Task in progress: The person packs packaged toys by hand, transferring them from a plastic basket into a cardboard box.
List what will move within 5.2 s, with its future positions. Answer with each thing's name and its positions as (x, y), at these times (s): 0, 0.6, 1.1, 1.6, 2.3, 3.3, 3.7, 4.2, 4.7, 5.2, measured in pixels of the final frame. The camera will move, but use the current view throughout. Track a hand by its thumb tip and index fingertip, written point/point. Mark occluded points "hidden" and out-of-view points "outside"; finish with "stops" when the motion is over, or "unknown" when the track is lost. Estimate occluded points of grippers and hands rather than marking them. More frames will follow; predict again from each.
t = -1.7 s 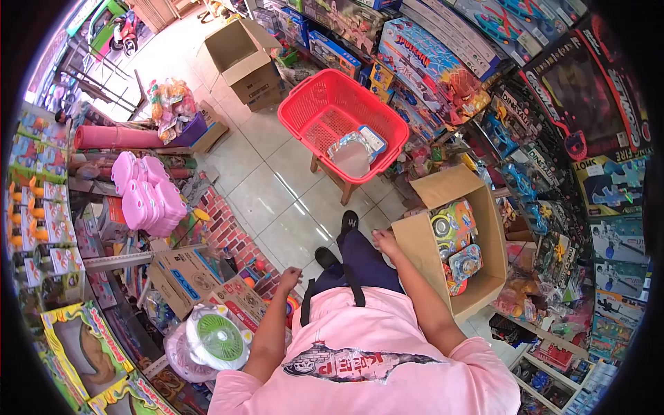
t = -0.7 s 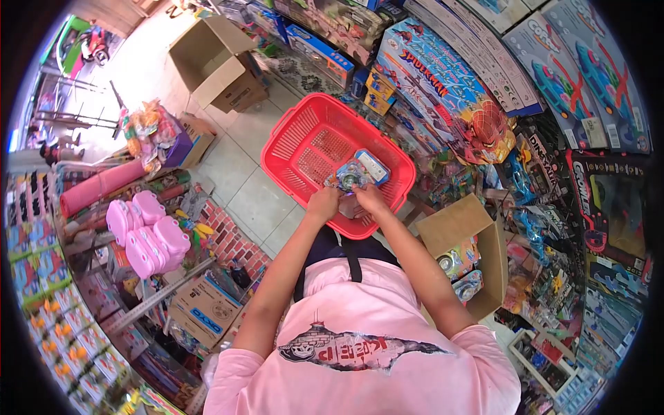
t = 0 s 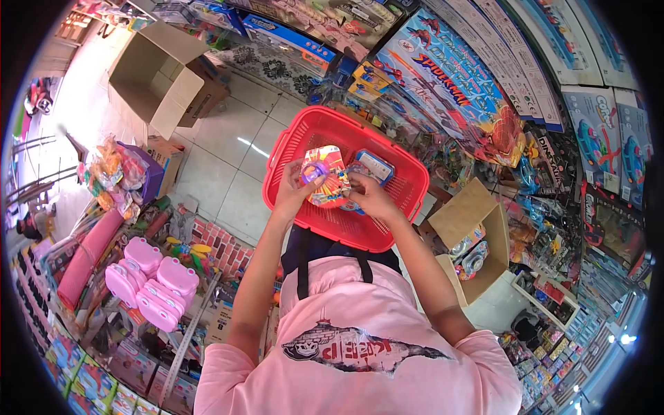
red-orange carded pack with purple yo-yo: (325, 176) (317, 179) (329, 192) (439, 258) (475, 275) stops
light blue carded pack with green-silver yo-yo: (356, 185) (352, 185) (384, 200) (459, 254) (456, 240) (474, 258) stops
left hand: (320, 177)/(308, 161) (317, 176)/(302, 159) (327, 180)/(321, 165) (449, 257)/(440, 235) (488, 277)/(485, 261) (476, 275)/(485, 268) (410, 262)/(407, 257) (319, 279)/(317, 278) (266, 250)/(267, 247) (319, 189)/(320, 180)
right hand: (347, 192)/(344, 176) (348, 194)/(368, 168) (395, 209)/(402, 191) (482, 272)/(478, 254) (485, 246)/(479, 247) (477, 281)/(481, 277) (466, 286)/(466, 285) (401, 282)/(401, 285) (394, 241)/(393, 241) (373, 197)/(373, 197)

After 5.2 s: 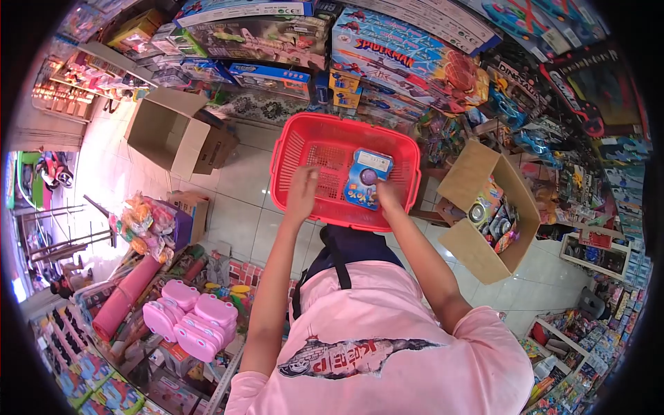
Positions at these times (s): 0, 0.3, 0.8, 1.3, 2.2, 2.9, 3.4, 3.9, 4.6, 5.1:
blue YoYo blister pack: (368, 178) (362, 177) (356, 172) (346, 203) (444, 283) (500, 304) (507, 271) (518, 218) (520, 226) (520, 226)
cardboard box of packaged toys: (490, 213) (490, 213) (490, 213) (490, 213) (490, 213) (490, 213) (490, 213) (490, 213) (490, 213) (509, 229)
left hand: (313, 176)/(313, 170) (337, 180)/(333, 175) (335, 170)/(333, 177) (341, 201)/(338, 194) (433, 289)/(437, 280) (484, 312)/(498, 311) (500, 271)/(495, 258) (510, 223)/(510, 206) (446, 204)/(439, 198) (481, 231)/(476, 221)
right hand: (373, 182)/(376, 184) (367, 184)/(387, 181) (364, 171)/(364, 173) (357, 204)/(355, 199) (449, 295)/(450, 279) (505, 306)/(506, 295) (512, 278)/(518, 267) (514, 234)/(523, 224) (509, 272)/(505, 276) (533, 282)/(532, 272)

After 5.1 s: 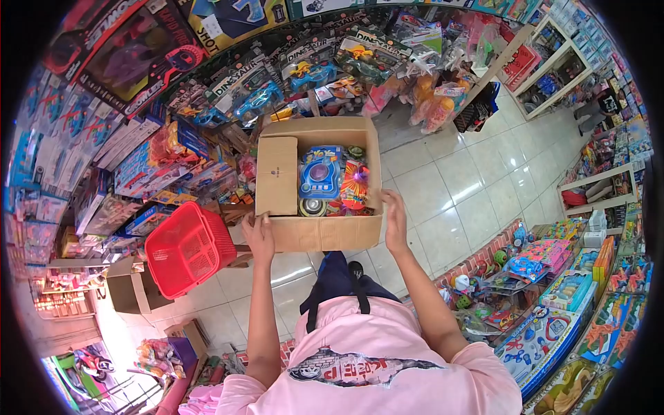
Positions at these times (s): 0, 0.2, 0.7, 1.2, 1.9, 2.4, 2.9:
cardboard box of packaged toys: (319, 184) (319, 186) (319, 179) (316, 170) (319, 174) (310, 183) (317, 192)
left hand: (266, 220)/(261, 215) (270, 229)/(259, 220) (244, 233)/(240, 224) (268, 199)/(259, 184) (267, 149)/(258, 141) (248, 184)/(246, 183) (257, 210)/(260, 206)
right hand: (392, 205)/(388, 194) (376, 224)/(378, 208) (398, 216)/(394, 205) (365, 183)/(369, 169) (361, 130)/(373, 126) (343, 134)/(338, 124) (362, 130)/(353, 138)

